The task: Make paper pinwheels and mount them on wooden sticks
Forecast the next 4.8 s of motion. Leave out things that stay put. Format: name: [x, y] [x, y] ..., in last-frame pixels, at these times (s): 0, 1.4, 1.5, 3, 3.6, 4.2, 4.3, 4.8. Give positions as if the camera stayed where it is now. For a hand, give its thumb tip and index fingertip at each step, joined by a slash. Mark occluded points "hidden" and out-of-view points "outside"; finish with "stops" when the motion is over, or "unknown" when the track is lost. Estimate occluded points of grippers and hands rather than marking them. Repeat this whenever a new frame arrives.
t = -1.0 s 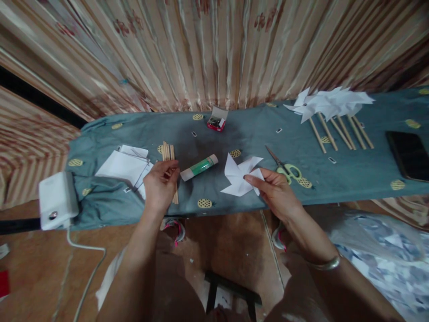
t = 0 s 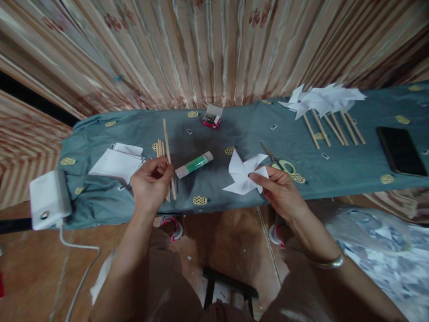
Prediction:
white paper pinwheel: [247, 174] [231, 201] stops
wooden stick: [170, 159] [231, 220] stops
left hand: [174, 169]/[173, 164] [237, 220]/[236, 232] [237, 220]/[237, 231] [235, 222]/[239, 229] [234, 223]/[239, 229] stops
right hand: [249, 176]/[250, 178] [237, 206]/[232, 204] [235, 205]/[231, 202] [238, 205]/[233, 198] stops

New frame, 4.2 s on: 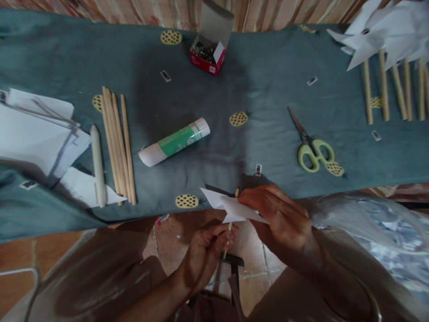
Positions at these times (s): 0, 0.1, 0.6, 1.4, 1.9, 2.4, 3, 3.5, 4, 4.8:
white paper pinwheel: [232, 207] [232, 207] [232, 207] [235, 204] [235, 205] [234, 204] [237, 198] [236, 192] stops
wooden stick: [231, 225] [231, 225] [231, 226] [232, 227] [233, 227] [232, 227] [233, 231] [237, 248] [241, 251] [254, 263]
left hand: [237, 233]/[241, 237] [236, 232]/[241, 237] [236, 235]/[240, 236] [241, 235]/[241, 237] [241, 236]/[242, 236] [239, 236]/[241, 236] [241, 238]/[241, 237] [249, 251]/[244, 244] [260, 259]/[248, 246] [275, 278]/[258, 259]
right hand: [250, 208]/[240, 205] [251, 209]/[240, 204] [251, 209]/[240, 205] [253, 208]/[243, 202] [251, 208]/[245, 204] [250, 208]/[244, 203] [247, 197]/[240, 194] [244, 194]/[239, 194] [242, 192]/[237, 188] [243, 194]/[244, 196]

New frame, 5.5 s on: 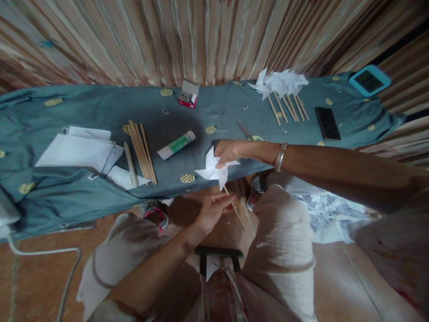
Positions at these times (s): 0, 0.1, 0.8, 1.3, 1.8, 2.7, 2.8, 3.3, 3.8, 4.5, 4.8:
white paper pinwheel: [217, 167] [217, 167] [216, 168] [216, 167] [218, 158] [226, 135] [227, 135] [229, 136] [225, 135] [220, 130] [220, 130]
wooden stick: [231, 199] [228, 202] [213, 203] [219, 202] [221, 194] [229, 169] [231, 169] [231, 171] [228, 170] [224, 166] [224, 166]
left hand: [239, 197]/[236, 201] [236, 199]/[233, 202] [220, 200]/[217, 201] [225, 201]/[223, 200] [227, 191]/[224, 192] [238, 167]/[232, 169] [238, 167]/[232, 169] [239, 170]/[233, 171] [236, 168]/[230, 169] [231, 164]/[225, 165] [232, 164]/[226, 164]
right hand: [219, 168]/[221, 169] [220, 168]/[221, 169] [219, 169]/[221, 169] [216, 172]/[220, 167] [215, 155]/[221, 157] [246, 132]/[241, 136] [246, 135]/[241, 138] [249, 130]/[244, 137] [246, 135]/[245, 142] [236, 144]/[234, 152] [232, 148]/[232, 156]

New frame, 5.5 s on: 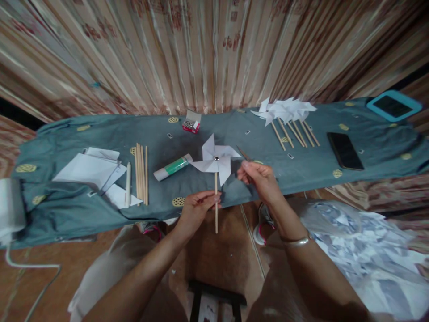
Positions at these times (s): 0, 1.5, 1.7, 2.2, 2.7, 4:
right hand: [241, 163]/[238, 174] [237, 166]/[236, 170] [231, 171]/[231, 175] [219, 179]/[222, 186] [217, 182]/[221, 190] [229, 168]/[232, 171]

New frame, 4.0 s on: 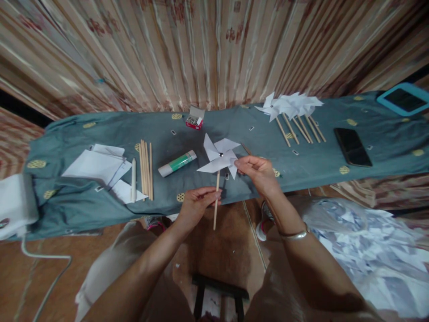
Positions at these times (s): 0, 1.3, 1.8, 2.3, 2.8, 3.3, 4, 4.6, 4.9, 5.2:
white paper pinwheel: [221, 155] [226, 157] [222, 153] [219, 152] [217, 152] [215, 151] [233, 161] [234, 161] [235, 160] [233, 157]
wooden stick: [217, 191] [219, 193] [217, 191] [216, 188] [216, 188] [215, 188] [221, 197] [219, 195] [216, 191] [213, 182]
left hand: [224, 193]/[222, 190] [226, 195]/[224, 193] [224, 191]/[220, 189] [223, 189]/[220, 188] [223, 189]/[220, 187] [221, 189]/[218, 188] [227, 200]/[225, 198] [226, 198]/[223, 196] [222, 191]/[220, 191] [216, 184]/[216, 186]
right hand: [233, 163]/[236, 167] [251, 156]/[250, 160] [240, 163]/[243, 167] [230, 169]/[233, 174] [220, 172]/[224, 178] [233, 165]/[235, 177] [245, 158]/[243, 161] [235, 163]/[235, 160] [235, 161]/[234, 158] [233, 157]/[232, 155]

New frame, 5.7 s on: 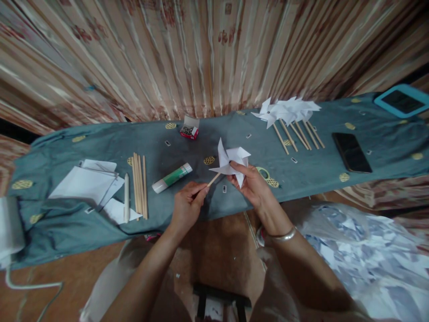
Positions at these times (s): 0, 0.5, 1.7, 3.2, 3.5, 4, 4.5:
white paper pinwheel: [230, 162] [228, 163] [219, 168] [208, 180] [204, 178] stops
left hand: [208, 189]/[212, 191] [205, 190]/[209, 191] [196, 181]/[201, 179] [209, 184]/[208, 181] stops
right hand: [228, 162]/[230, 161] [227, 165]/[229, 165] [218, 172]/[219, 167] [210, 186]/[217, 175] [220, 182]/[222, 178] [210, 189]/[205, 182] [212, 187]/[211, 187]

